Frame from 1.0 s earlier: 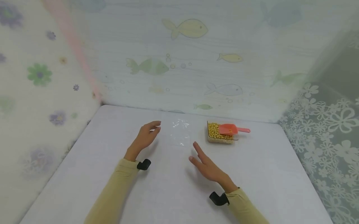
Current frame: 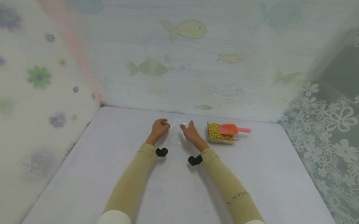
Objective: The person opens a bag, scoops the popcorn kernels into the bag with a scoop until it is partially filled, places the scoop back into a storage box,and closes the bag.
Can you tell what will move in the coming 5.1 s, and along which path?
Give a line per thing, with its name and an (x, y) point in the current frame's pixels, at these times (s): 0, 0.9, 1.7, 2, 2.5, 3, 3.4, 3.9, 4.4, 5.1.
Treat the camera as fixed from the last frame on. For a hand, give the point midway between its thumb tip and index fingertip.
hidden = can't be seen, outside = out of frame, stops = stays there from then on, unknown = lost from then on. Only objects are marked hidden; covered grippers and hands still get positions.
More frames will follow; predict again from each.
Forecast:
small clear plastic bag: (179, 132) (178, 131) (177, 134) (178, 135) (179, 134) (180, 134) (181, 136) (183, 137) (183, 141) (183, 141)
left hand: (166, 124) (169, 124) (169, 121) (171, 118) (171, 120) (172, 121) (178, 124) (180, 121) (185, 131) (184, 131)
right hand: (185, 123) (184, 124) (184, 123) (184, 122) (187, 122) (186, 129) (183, 133) (185, 133) (184, 135) (184, 137)

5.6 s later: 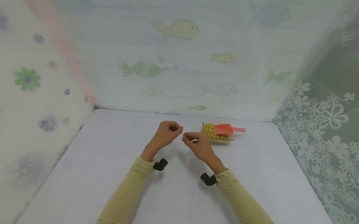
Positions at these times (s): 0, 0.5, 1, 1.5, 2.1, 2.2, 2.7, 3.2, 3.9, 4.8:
left hand: (181, 131) (181, 131) (181, 130) (181, 133) (180, 137) (178, 137) (173, 139) (170, 138) (176, 131) (175, 131)

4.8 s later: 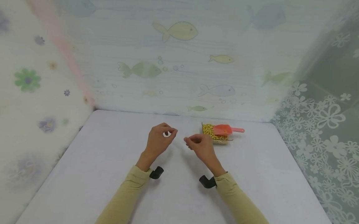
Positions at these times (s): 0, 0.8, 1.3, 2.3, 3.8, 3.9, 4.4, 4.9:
left hand: (175, 132) (174, 130) (174, 131) (175, 133) (174, 136) (174, 136) (171, 134) (168, 135)
right hand: (183, 140) (184, 138) (183, 144) (184, 141) (185, 142) (185, 143) (188, 139) (207, 136)

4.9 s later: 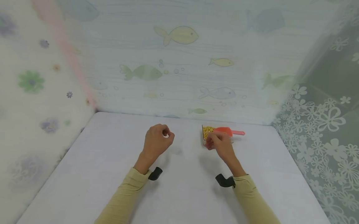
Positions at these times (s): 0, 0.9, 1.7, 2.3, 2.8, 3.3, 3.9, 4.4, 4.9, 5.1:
right hand: (206, 137) (243, 142) (243, 133) (239, 128) (240, 127) (236, 127) (237, 133) (241, 133) stops

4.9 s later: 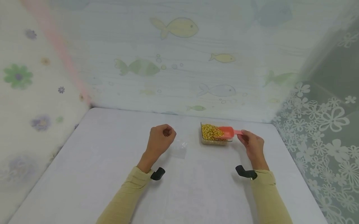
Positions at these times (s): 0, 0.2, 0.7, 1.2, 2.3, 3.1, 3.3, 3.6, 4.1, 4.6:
small clear plastic bag: (179, 146) (179, 145) (179, 145) (178, 145) (175, 146) (173, 146) stops
pink plastic scoop: (230, 132) (229, 131) (226, 131) (219, 127) (196, 127) (189, 129) (187, 131) (185, 133) (185, 132) (200, 127)
right hand: (241, 129) (240, 129) (238, 128) (230, 124) (210, 123) (202, 123) (198, 124) (193, 126) (191, 127) (211, 122)

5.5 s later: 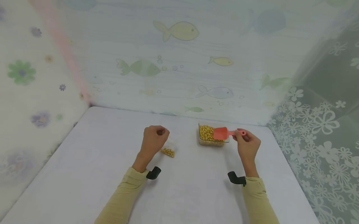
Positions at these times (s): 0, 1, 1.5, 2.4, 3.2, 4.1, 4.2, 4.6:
pink plastic scoop: (225, 133) (219, 135) (219, 135) (222, 135) (222, 133) (220, 131) (219, 132) (212, 132)
right hand: (235, 129) (226, 133) (229, 134) (234, 134) (234, 134) (232, 132) (231, 132) (224, 132)

